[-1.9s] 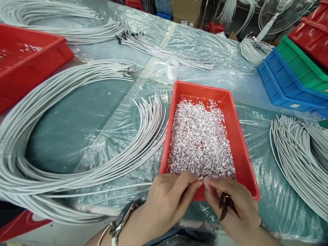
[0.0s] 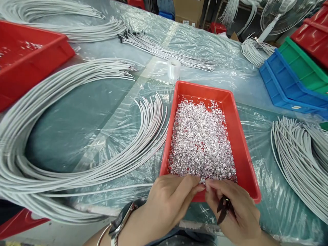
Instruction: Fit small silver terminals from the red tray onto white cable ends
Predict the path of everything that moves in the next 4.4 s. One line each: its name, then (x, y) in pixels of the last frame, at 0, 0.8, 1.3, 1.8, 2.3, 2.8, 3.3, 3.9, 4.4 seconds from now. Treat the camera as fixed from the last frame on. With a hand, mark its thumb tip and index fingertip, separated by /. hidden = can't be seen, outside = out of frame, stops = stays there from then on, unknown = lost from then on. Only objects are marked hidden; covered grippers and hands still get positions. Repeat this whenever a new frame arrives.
small dark snips: (224, 207) (230, 203) (224, 222) (221, 224) (233, 198) (235, 210) (230, 214) stops
left hand: (198, 186)/(201, 186) (195, 185)/(201, 187) (194, 185)/(200, 187) (194, 186)/(199, 191) (192, 187)/(198, 191) (195, 190)/(201, 192) stops
right hand: (211, 186)/(207, 184) (213, 188)/(211, 191) (211, 190)/(206, 182) (208, 192)/(203, 182) (205, 190)/(202, 191) (211, 189)/(211, 187) (214, 190)/(210, 190) (213, 193)/(212, 192) (215, 192)/(213, 193)

